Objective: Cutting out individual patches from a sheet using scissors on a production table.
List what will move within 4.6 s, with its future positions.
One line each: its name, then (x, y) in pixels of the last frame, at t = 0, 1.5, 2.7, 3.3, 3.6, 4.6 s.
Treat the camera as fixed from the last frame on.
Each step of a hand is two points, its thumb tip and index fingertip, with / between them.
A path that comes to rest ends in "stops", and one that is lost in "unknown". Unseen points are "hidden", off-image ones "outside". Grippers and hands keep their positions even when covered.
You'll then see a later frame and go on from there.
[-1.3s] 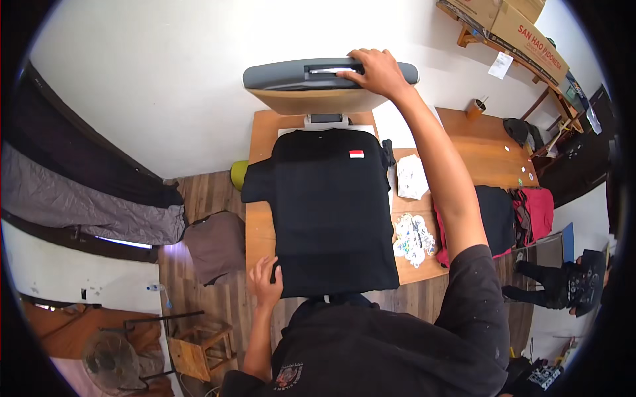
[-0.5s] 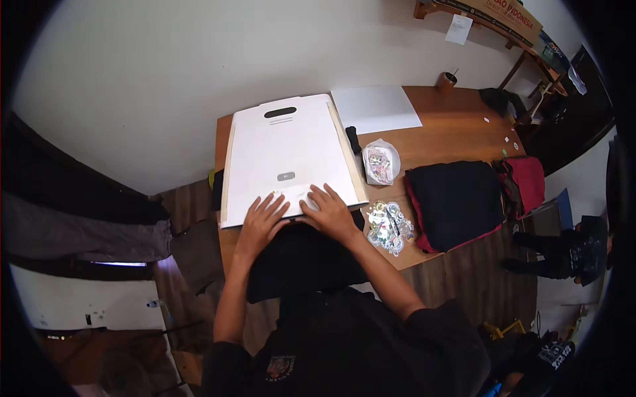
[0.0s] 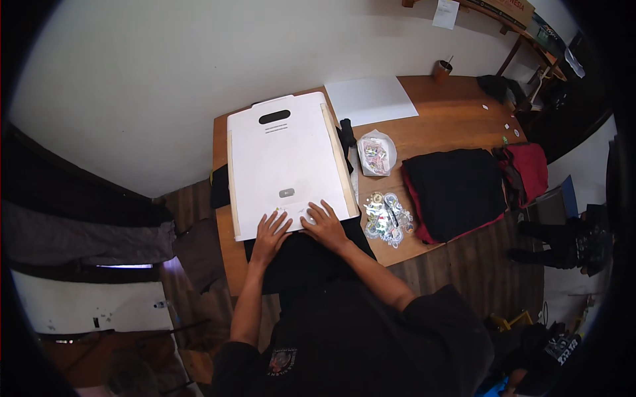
white plastic bag of patches: (376, 154) (376, 154) (376, 155) (310, 185) stops
left hand: (284, 231)/(287, 217) (285, 209)/(275, 191) (272, 207)/(267, 221) (271, 206)/(270, 211) stops
right hand: (301, 228)/(299, 217) (310, 232)/(306, 221) (381, 187)/(372, 192) (325, 218)/(319, 226) (352, 236)/(346, 247) (408, 222)/(414, 213)

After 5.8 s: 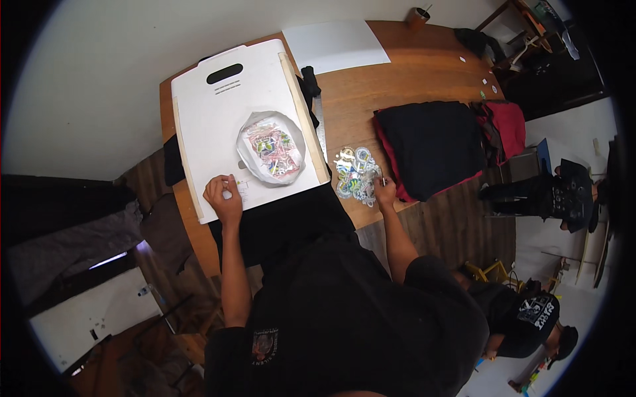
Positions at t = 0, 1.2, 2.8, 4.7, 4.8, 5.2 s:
black scissors: (383, 182) (333, 190) (308, 190) hidden hidden (310, 189)
translucent patch sheet with gold print: hidden (290, 170) (277, 177) stops
left hand: (227, 174)/(226, 181) (283, 176)/(280, 160) (274, 185)/(265, 166) stops
right hand: (372, 177)/(376, 178) (330, 182)/(318, 179) (313, 191)/(299, 203) unknown

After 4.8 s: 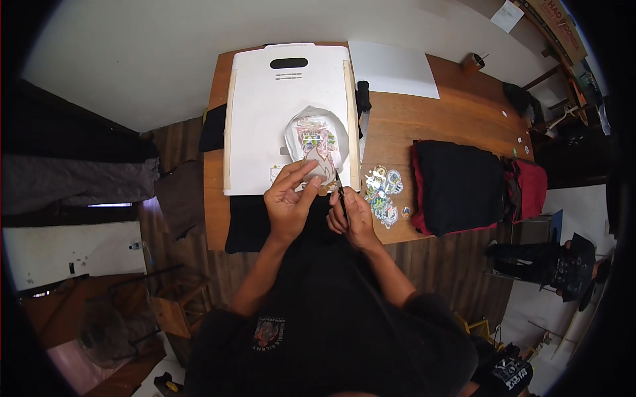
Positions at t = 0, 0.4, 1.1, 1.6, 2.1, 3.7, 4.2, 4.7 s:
black scissors: hidden (342, 191) (339, 193) (339, 194) hidden hidden (346, 183) (366, 162)
left hand: (314, 177)/(310, 156) (315, 178)/(311, 157) (317, 181)/(310, 158) (318, 182)/(312, 159) (319, 181)/(311, 158) (322, 183)/(315, 161) (316, 184)/(314, 164) (315, 185)/(317, 175)

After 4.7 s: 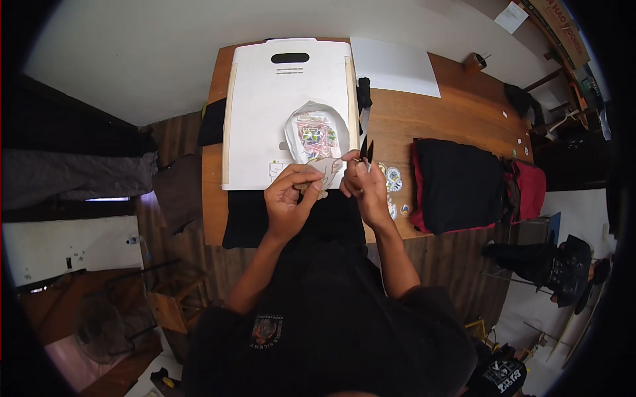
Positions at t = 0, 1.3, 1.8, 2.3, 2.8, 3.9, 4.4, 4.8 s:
black scissors: (366, 159) (333, 198) stops
translucent patch sheet with gold print: (323, 174) (311, 170) (310, 171) (310, 171) (310, 171) hidden (312, 169) (312, 169)
right hand: (358, 159)/(341, 156) (340, 200)/(325, 211) stops

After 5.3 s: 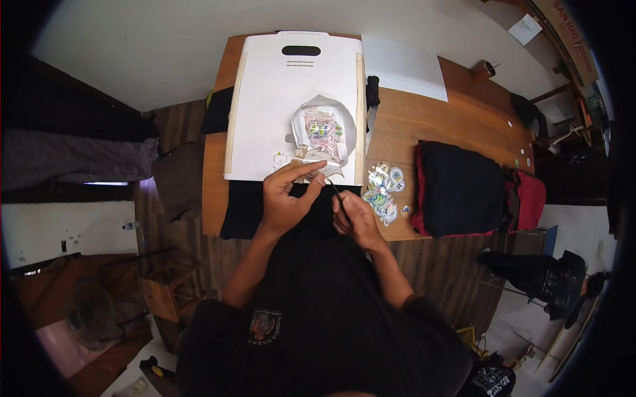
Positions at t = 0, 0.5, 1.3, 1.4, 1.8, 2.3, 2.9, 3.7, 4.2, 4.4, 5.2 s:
black scissors: (338, 195) (338, 194) (338, 194) (338, 194) (347, 189) (360, 182) (349, 194) (314, 207) (304, 211) stops
translucent patch sheet with gold print: (316, 166) (316, 166) (317, 165) (318, 165) (314, 164) (318, 178) (308, 189) (284, 173) (277, 171) stops
right hand: (343, 195)/(331, 208) (344, 195)/(331, 208) (344, 195)/(332, 208) (345, 194)/(332, 207) (354, 191)/(337, 202) (364, 177)/(341, 173) (320, 197)/(323, 196) (314, 210)/(296, 208) (309, 215)/(289, 218) unknown

